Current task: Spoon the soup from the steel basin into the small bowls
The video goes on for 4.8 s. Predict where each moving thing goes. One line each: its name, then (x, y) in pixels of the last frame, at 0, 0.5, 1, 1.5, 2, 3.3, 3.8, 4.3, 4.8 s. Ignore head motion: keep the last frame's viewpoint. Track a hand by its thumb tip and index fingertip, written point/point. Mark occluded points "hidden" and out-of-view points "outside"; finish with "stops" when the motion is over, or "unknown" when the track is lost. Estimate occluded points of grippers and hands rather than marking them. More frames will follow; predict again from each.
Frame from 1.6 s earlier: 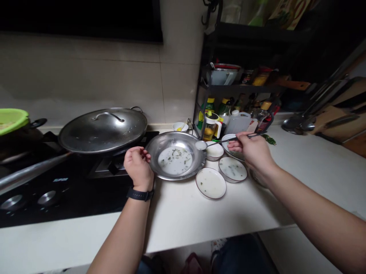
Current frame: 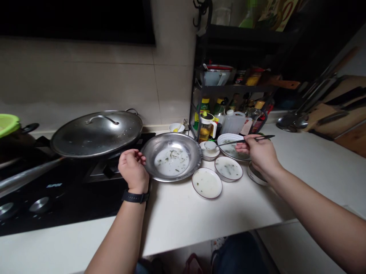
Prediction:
long-handled steel ladle: (232, 142) (208, 146) (214, 148) (223, 149) (230, 145) (223, 150) (226, 151) (228, 140) (200, 153)
right hand: (243, 134)/(245, 137) (215, 137)/(217, 140) (223, 158)/(216, 156) (229, 144)/(229, 147) (241, 138)/(243, 140) (228, 153)/(224, 152) (234, 143)/(237, 145) (240, 133)/(241, 135) (206, 152)/(203, 153)

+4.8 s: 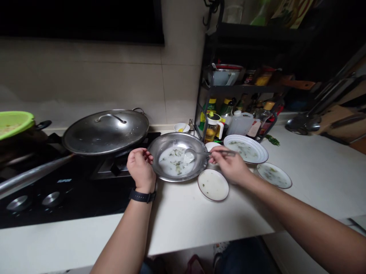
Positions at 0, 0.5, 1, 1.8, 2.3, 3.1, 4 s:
long-handled steel ladle: (207, 154) (233, 148) (232, 151) (219, 147) (226, 152) (235, 150) (211, 159)
right hand: (213, 153)/(210, 154) (239, 149)/(235, 148) (240, 144)/(243, 146) (227, 138)/(228, 141) (233, 163)/(226, 161) (244, 142)/(247, 145) (218, 164)/(214, 163)

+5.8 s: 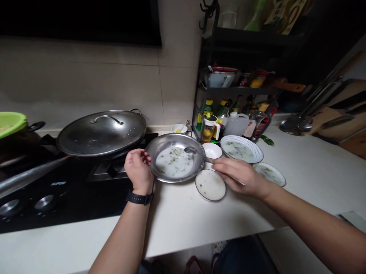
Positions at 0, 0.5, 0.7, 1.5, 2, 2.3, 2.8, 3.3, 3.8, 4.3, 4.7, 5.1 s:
long-handled steel ladle: (210, 161) (228, 151) (229, 150) (211, 151) (231, 149) (228, 151) (236, 142) (214, 165) (246, 193) (245, 188) (240, 168) (211, 151)
right hand: (220, 172)/(212, 169) (232, 151)/(230, 152) (237, 143)/(239, 146) (218, 144)/(218, 148) (236, 152)/(233, 151) (233, 151)/(232, 152) (248, 134)/(250, 137) (226, 176)/(218, 174) (263, 201)/(253, 200) (266, 182)/(263, 184) (262, 157)/(261, 161) (223, 137)/(224, 142)

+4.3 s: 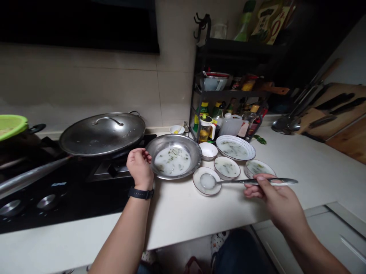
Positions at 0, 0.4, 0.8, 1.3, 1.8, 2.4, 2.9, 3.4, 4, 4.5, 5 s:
long-handled steel ladle: (237, 181) (233, 163) (206, 149) (196, 153) (218, 147) (225, 162) (224, 159) (222, 150) (202, 151) (218, 145) (224, 159)
right hand: (255, 174)/(254, 177) (251, 152)/(251, 156) (217, 135)/(218, 140) (202, 153)/(198, 154) (231, 145)/(225, 144) (235, 155)/(231, 159) (229, 141)/(229, 147) (233, 135)/(233, 138) (208, 153)/(204, 153) (231, 143)/(227, 143) (235, 150)/(232, 155)

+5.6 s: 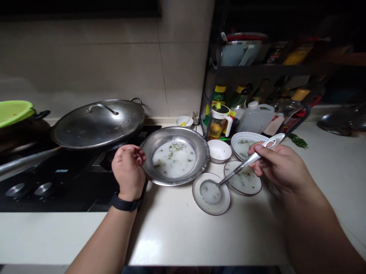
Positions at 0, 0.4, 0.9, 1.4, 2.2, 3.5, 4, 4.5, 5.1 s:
long-handled steel ladle: (238, 169) (236, 157) (212, 152) (230, 158) (235, 171) (206, 162) (243, 153) (247, 186) (240, 177)
right hand: (251, 145)/(250, 153) (253, 137)/(254, 142) (219, 148)/(217, 151) (252, 160)/(245, 158) (246, 151)/(246, 160) (212, 165)/(206, 166) (276, 145)/(265, 148) (270, 184)/(259, 186) (258, 160)/(257, 165)

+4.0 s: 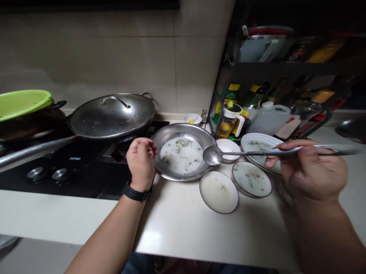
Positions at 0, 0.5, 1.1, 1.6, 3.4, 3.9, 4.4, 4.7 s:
long-handled steel ladle: (257, 154) (259, 188) (252, 178) (246, 154) (219, 165) (264, 192) (260, 183) (258, 178)
right hand: (297, 147)/(282, 150) (285, 187)/(273, 188) (273, 162)/(270, 167) (264, 137)/(264, 141) (230, 180)/(217, 175) (311, 200)/(298, 202) unknown

